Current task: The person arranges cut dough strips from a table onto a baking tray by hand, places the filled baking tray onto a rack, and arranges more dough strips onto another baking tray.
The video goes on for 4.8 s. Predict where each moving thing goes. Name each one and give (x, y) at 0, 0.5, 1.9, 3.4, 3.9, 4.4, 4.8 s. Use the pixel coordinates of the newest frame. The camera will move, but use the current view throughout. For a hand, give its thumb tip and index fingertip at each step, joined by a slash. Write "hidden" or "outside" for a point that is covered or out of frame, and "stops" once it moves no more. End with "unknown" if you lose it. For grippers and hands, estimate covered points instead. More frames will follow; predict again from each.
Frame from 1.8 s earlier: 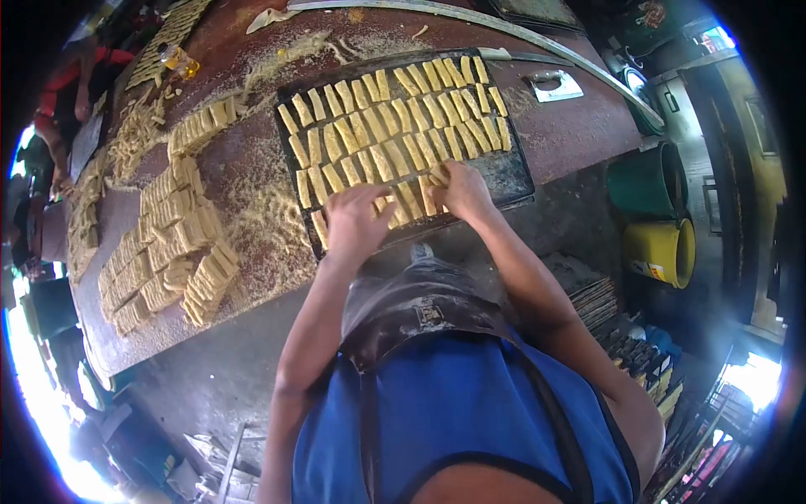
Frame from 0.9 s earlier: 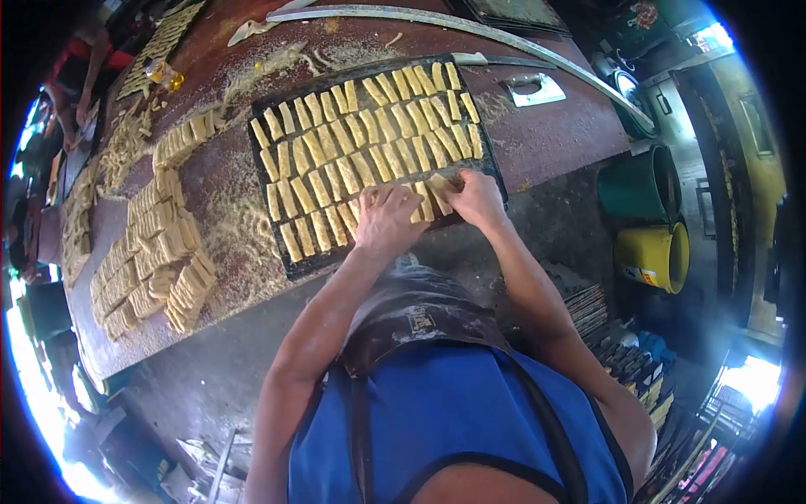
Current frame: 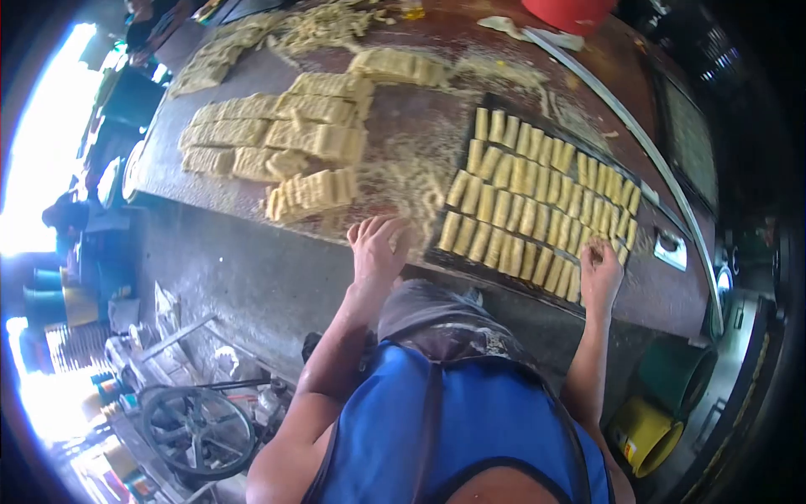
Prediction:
dark metal baking tray: (544, 208) (544, 208) (544, 208) (544, 208) (546, 216) (537, 257) (545, 424)
small bunch of dough strips: (345, 185) (341, 174) (605, 284) (612, 300) stops
left hand: (410, 234)/(405, 223) (335, 182)/(331, 168) (581, 277)/(580, 264) (546, 243)/(549, 220) (449, 177)/(436, 184) (503, 169)/(502, 174) (617, 267)/(600, 282)
right hand: (585, 246)/(592, 238) (358, 176)/(363, 188) (595, 292)/(598, 291) (626, 299)/(628, 296) (628, 290)/(620, 299) (556, 396)/(545, 388) outside

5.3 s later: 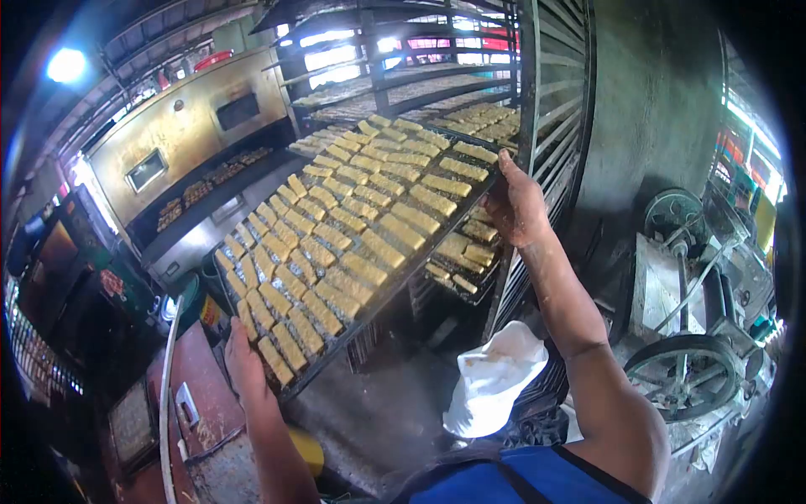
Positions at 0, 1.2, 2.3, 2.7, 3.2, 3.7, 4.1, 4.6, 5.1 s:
dark metal baking tray: (353, 233) (463, 115) hidden hidden hidden hidden hidden hidden hidden
worn metal baking tray: (227, 476) (227, 476) (227, 476) (270, 502) (265, 499) outside outside stops
left hand: (234, 319)/(250, 312) (458, 120)/(437, 139) outside outside outside outside outside outside outside
right hand: (505, 151)/(480, 152) (612, 287)/(596, 273) (321, 369)/(310, 373) (235, 432)/(232, 425) (224, 441)/(223, 432) (233, 470)/(225, 461) outside outside outside

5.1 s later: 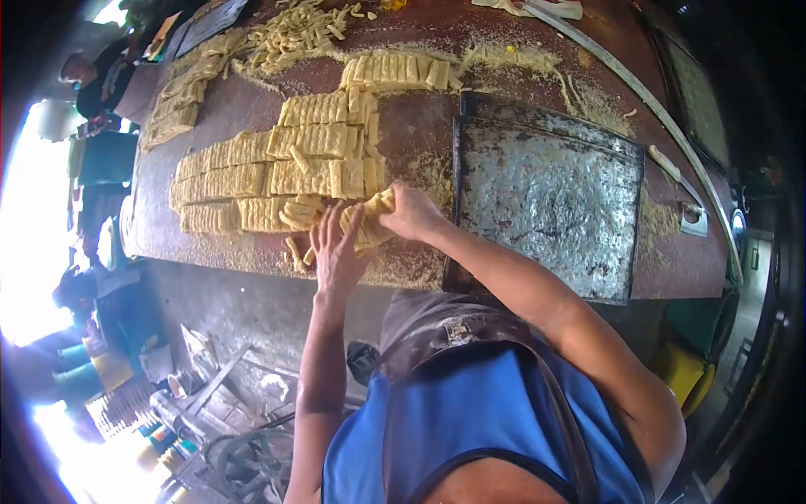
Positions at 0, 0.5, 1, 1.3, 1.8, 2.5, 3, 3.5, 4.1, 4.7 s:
bunch of dough strips: (378, 210) (414, 185) (480, 135) (488, 135) (499, 141) (516, 147) (517, 150) (513, 145) (518, 145) (507, 142)
left hand: (371, 248)/(361, 205) (373, 217)/(369, 196) (454, 150)/(454, 129) (468, 158)/(468, 127) (491, 164)/(492, 132) (503, 158)/(510, 136) (513, 155)/(515, 136) (499, 153)/(506, 132) (538, 175)/(540, 142) (523, 165)/(523, 138)
right hand: (381, 217)/(393, 198) (405, 191)/(412, 178) (476, 133)/(493, 127) (489, 135)/(500, 131) (502, 137)/(512, 124) (525, 142)/(533, 132) (539, 144)/(544, 137) (533, 172)/(530, 152) (551, 149)/(560, 143) (538, 149)/(543, 148)

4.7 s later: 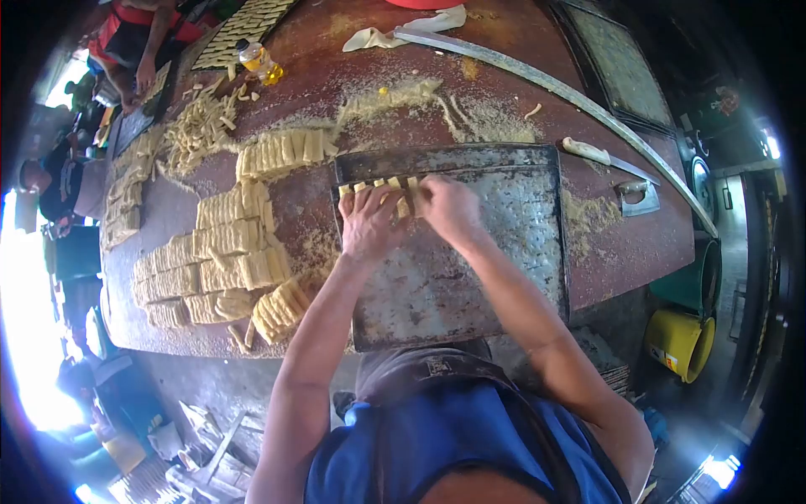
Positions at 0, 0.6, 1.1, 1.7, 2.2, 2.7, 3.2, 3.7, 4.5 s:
bunch of dough strips: (300, 294) (300, 294) (293, 297) (313, 288) (450, 179) (475, 185) (494, 190) (508, 186) (510, 184)
left hand: (404, 220)/(397, 192) (222, 331)/(218, 333) (254, 337)/(237, 319) (274, 317)/(262, 301) (399, 250)/(397, 232) (457, 216)/(455, 189) (476, 216)/(479, 189) (491, 219)/(494, 191) (510, 208)/(511, 183)
right hand: (417, 198)/(424, 194) (305, 285)/(310, 272) (273, 311)/(300, 306) (292, 294)/(298, 287) (447, 192)/(462, 175) (481, 187)/(493, 171) (502, 186)/(513, 174) (520, 183)/(526, 168) (533, 179)/(541, 178)

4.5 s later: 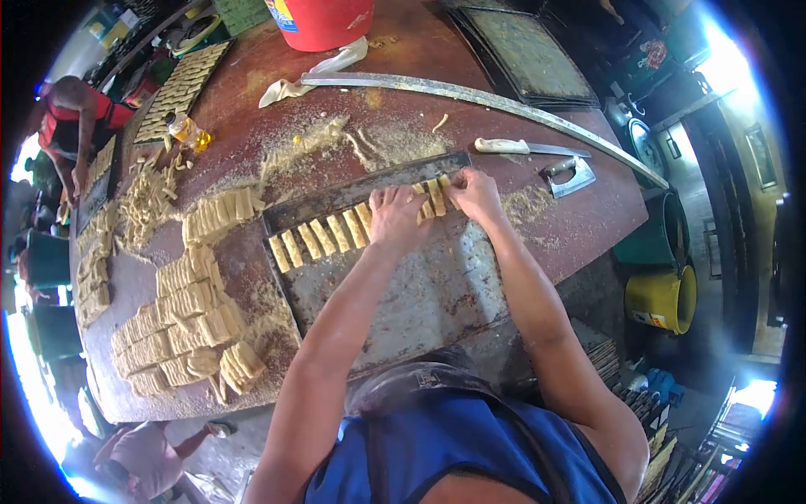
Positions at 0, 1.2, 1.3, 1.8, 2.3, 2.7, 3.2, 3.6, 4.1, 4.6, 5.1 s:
bunch of dough strips: (426, 199) (409, 205) stops
single dough strip: hidden (245, 345) (253, 335) (467, 184) stops
bunch of dough strips: hidden hidden hidden hidden (241, 363) (231, 356) (266, 324) (303, 287) (309, 286) (323, 279) (311, 282)
left hand: (428, 222)/(423, 199) (209, 364)/(203, 355) (211, 357)/(206, 348) (263, 324)/(257, 310) (227, 372)/(208, 355) (236, 383)/(221, 365) (221, 367)/(209, 352) (286, 327)/(274, 306) (306, 315)/(292, 292) (320, 306)/(310, 280) (220, 379)/(201, 365)
right hand: (446, 189)/(455, 185) (240, 357)/(243, 342) (250, 345)/(252, 333) (465, 179)/(469, 175) (285, 324)/(287, 307) (232, 360)/(249, 354) (257, 323)/(265, 306) (292, 287)/(302, 266) (316, 278)/(320, 263) (333, 266)/(343, 258) (259, 346)/(267, 338)

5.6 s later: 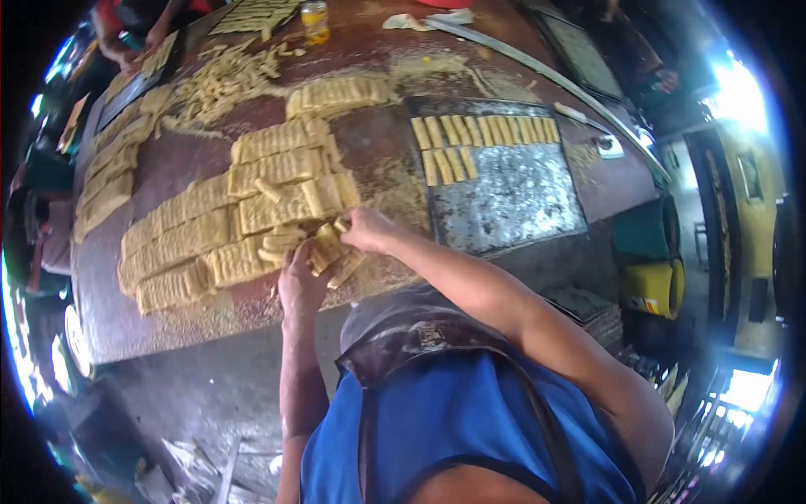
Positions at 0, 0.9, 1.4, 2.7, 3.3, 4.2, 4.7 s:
small bunch of dough strips: (335, 234) (484, 161) (494, 159) (482, 162) stops
bunch of dough strips: hidden (357, 243) (357, 243) (357, 243) (328, 242) (360, 223) (512, 171)
left hand: (336, 268)/(309, 241) (483, 181)/(471, 162) (493, 168)/(482, 157) (487, 179)/(482, 157) (338, 279)/(312, 249) (350, 267)/(335, 255) (430, 233)/(425, 223)
right hand: (347, 241)/(353, 235) (487, 158)/(487, 152) (499, 161)/(499, 159) (496, 157)/(493, 151) (335, 239)/(351, 236) (354, 233)/(351, 220) (500, 177)/(490, 162)

